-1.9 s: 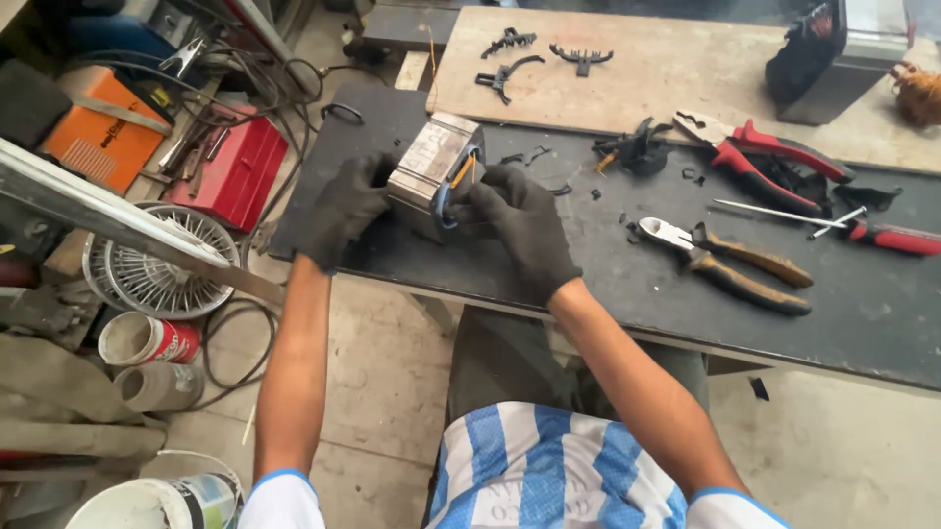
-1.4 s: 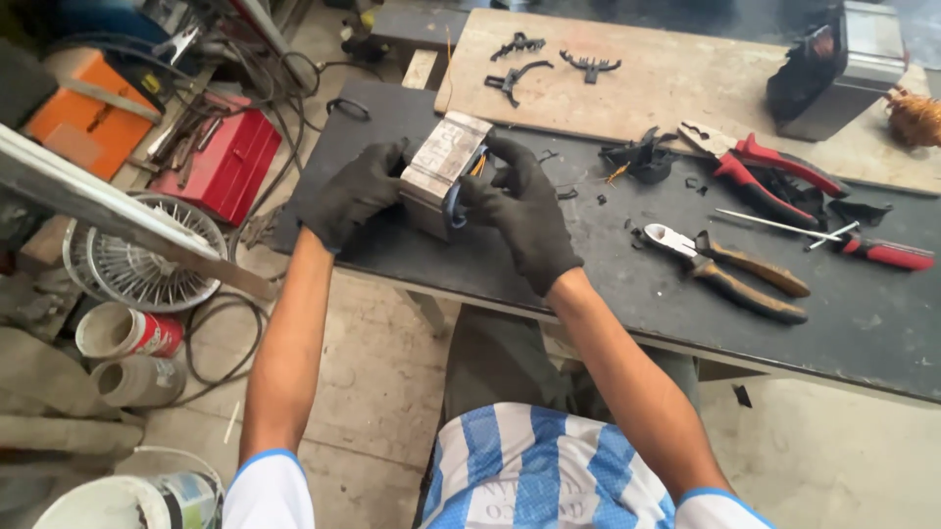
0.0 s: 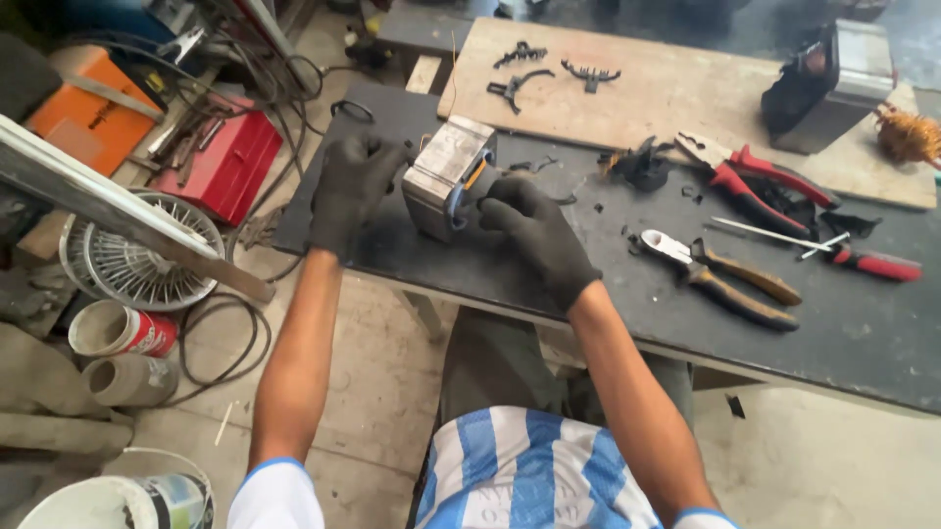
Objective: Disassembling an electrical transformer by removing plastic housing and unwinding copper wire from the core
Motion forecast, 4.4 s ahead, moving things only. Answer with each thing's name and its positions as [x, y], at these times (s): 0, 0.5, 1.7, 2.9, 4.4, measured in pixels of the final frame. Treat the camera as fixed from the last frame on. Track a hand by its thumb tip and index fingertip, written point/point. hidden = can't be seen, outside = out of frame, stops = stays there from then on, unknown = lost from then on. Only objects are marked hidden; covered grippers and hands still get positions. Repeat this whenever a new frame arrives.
left hand: [402, 145]/[392, 165] [430, 138]/[425, 144] [443, 169]/[441, 175] [408, 178]/[403, 176] [423, 171]/[420, 165]
right hand: [476, 200]/[482, 185] [498, 191]/[506, 168] [504, 176]/[511, 162] [506, 167]/[498, 172] [476, 176]/[485, 175]

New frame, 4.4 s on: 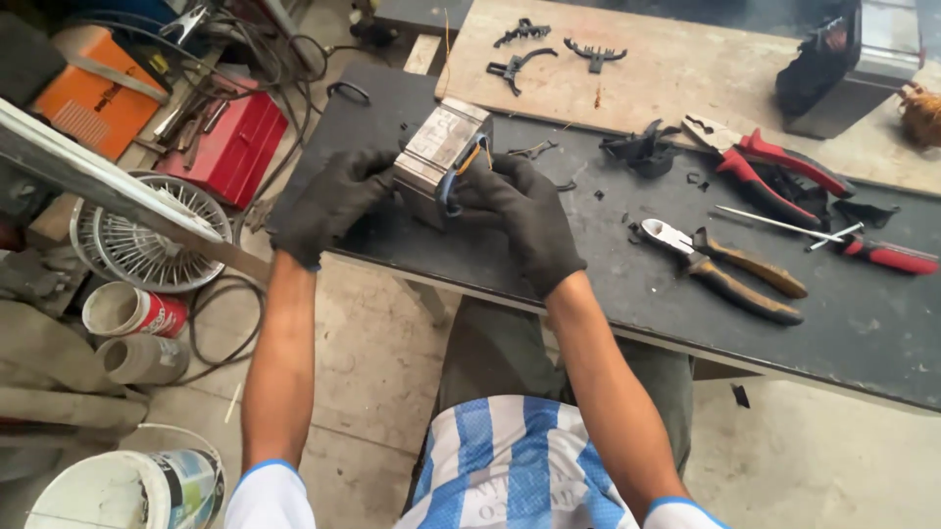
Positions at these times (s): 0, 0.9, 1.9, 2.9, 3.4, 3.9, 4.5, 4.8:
left hand: [416, 156]/[415, 150] [413, 116]/[420, 111] [426, 168]/[420, 151] [403, 118]/[409, 119] [412, 104]/[414, 108] [391, 136]/[388, 150] [436, 139]/[437, 117] [420, 170]/[427, 113]
right hand: [467, 163]/[479, 160] [470, 209]/[446, 168] [469, 168]/[482, 151] [500, 169]/[510, 156] [452, 157]/[460, 145] [491, 161]/[484, 167] [462, 172]/[472, 179] [497, 183]/[510, 158]

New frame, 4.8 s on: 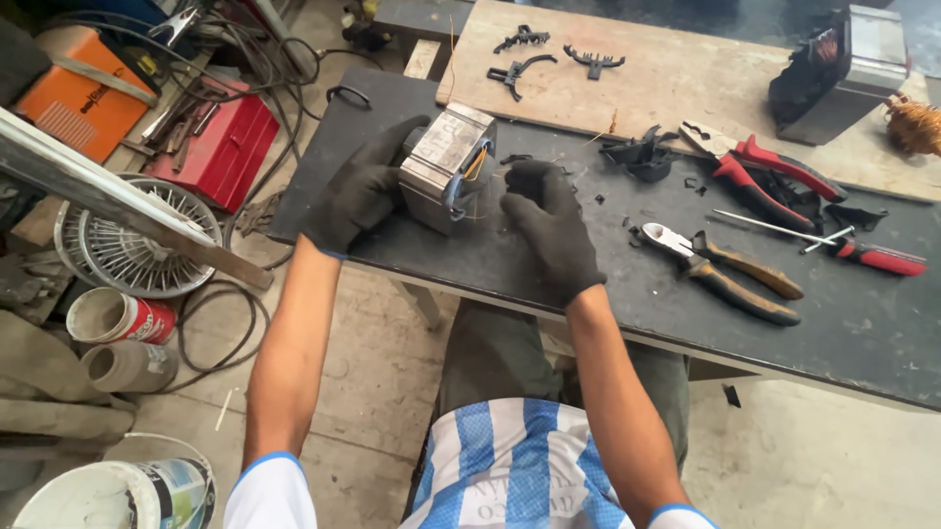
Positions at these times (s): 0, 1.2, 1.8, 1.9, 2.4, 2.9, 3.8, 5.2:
copper wire strand: [479, 169] [477, 184] [486, 205] [513, 202] [601, 242] [606, 231] [582, 237] [580, 212]
left hand: [424, 176]/[430, 119] [412, 154]/[409, 152] [396, 158]/[398, 144] [389, 168]/[392, 153] [506, 281]/[507, 254] [566, 234]/[569, 209] [549, 226]/[550, 206] [560, 200]/[554, 197]
right hand: [499, 189]/[512, 164] [478, 154]/[487, 160] [489, 187]/[503, 181] [508, 189]/[528, 177] [625, 247]/[631, 231] [627, 251]/[637, 222] [619, 250]/[616, 220] [595, 221]/[614, 213]

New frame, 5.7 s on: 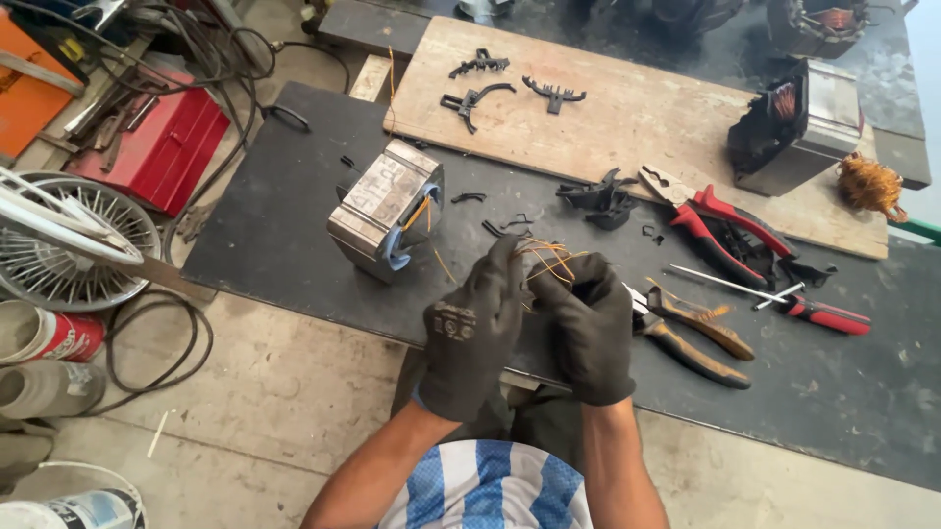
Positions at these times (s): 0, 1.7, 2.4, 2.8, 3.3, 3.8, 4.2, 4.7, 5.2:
copper wire strand: [545, 260] [594, 366] [465, 432] [505, 507] [420, 424] [407, 406] [393, 393] [442, 452] [415, 389]
left hand: [518, 263]/[521, 234] [562, 377]/[578, 334] [493, 427]/[536, 452] [442, 385]/[463, 430] [379, 393]/[419, 457] [382, 381]/[418, 445] [374, 379]/[395, 440] [441, 384]/[471, 406] [403, 384]/[398, 434]
right hand: [531, 274]/[551, 284] [627, 379]/[575, 422] [488, 506]/[488, 458] [610, 519]/[566, 475] outside/[487, 495] [498, 528]/[492, 432] [486, 520]/outside [517, 475]/[513, 454] [474, 451]/[474, 419]

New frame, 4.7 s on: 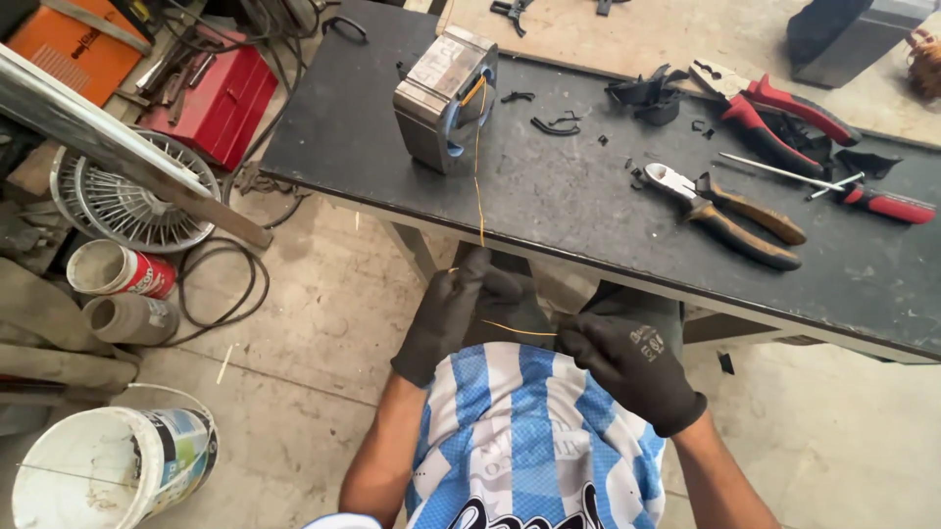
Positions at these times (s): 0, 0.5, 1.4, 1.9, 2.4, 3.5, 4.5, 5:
copper wire strand: [493, 316] [467, 265] [480, 299] [518, 289] [516, 328] [567, 259] [530, 285] [540, 263]
left hand: [493, 248]/[519, 276] [458, 252]/[454, 295] [435, 272]/[498, 291] [510, 342]/[517, 330] [479, 213]/[523, 180] [503, 330]/[485, 335] [477, 178]/[492, 175] [528, 302]/[533, 288]
right hand: [561, 338]/[558, 326] [520, 329]/[520, 302] [508, 323]/[504, 351] [545, 314]/[557, 345] [549, 337]/[561, 345] [604, 286]/[596, 318] [575, 295]/[560, 304] [577, 280]/[586, 315]

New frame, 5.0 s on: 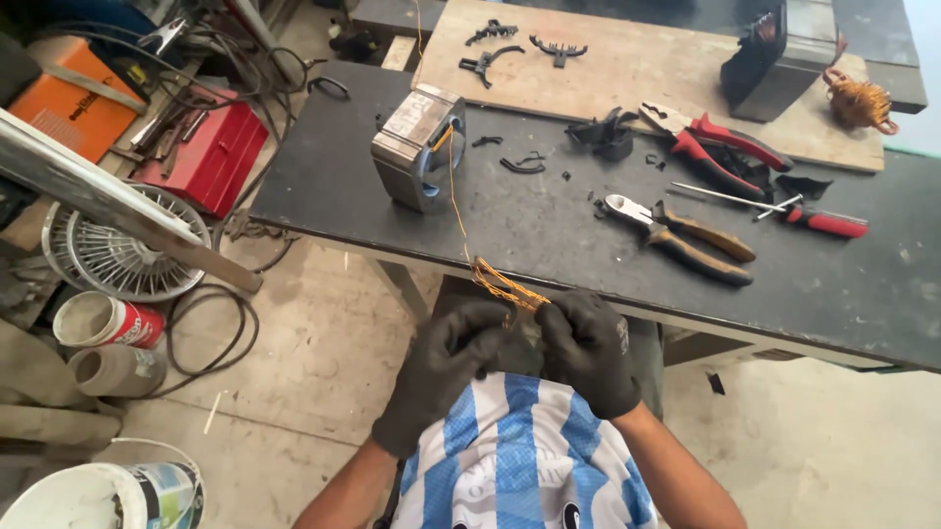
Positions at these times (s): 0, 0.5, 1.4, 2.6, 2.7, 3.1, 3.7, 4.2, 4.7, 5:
copper wire strand: [509, 289] [498, 331] [534, 324] [409, 296] [402, 316] [454, 242] [353, 308] [506, 328] [649, 279] [634, 237]
left hand: [499, 326]/[505, 313] [444, 269]/[480, 279] [530, 346]/[523, 313] [365, 266]/[404, 253] [348, 260]/[396, 242] [314, 234]/[363, 249] [377, 272]/[379, 276] [500, 349]/[486, 291] [510, 307]/[508, 253] [522, 215]/[534, 175]
right hand: [544, 303]/[554, 337] [516, 351]/[537, 349] [555, 321]/[544, 326] [413, 240]/[409, 236] [421, 242]/[414, 247] [436, 255]/[434, 263] [435, 282]/[410, 259] [495, 341]/[494, 320] [638, 293]/[629, 271] [621, 269]/[609, 210]

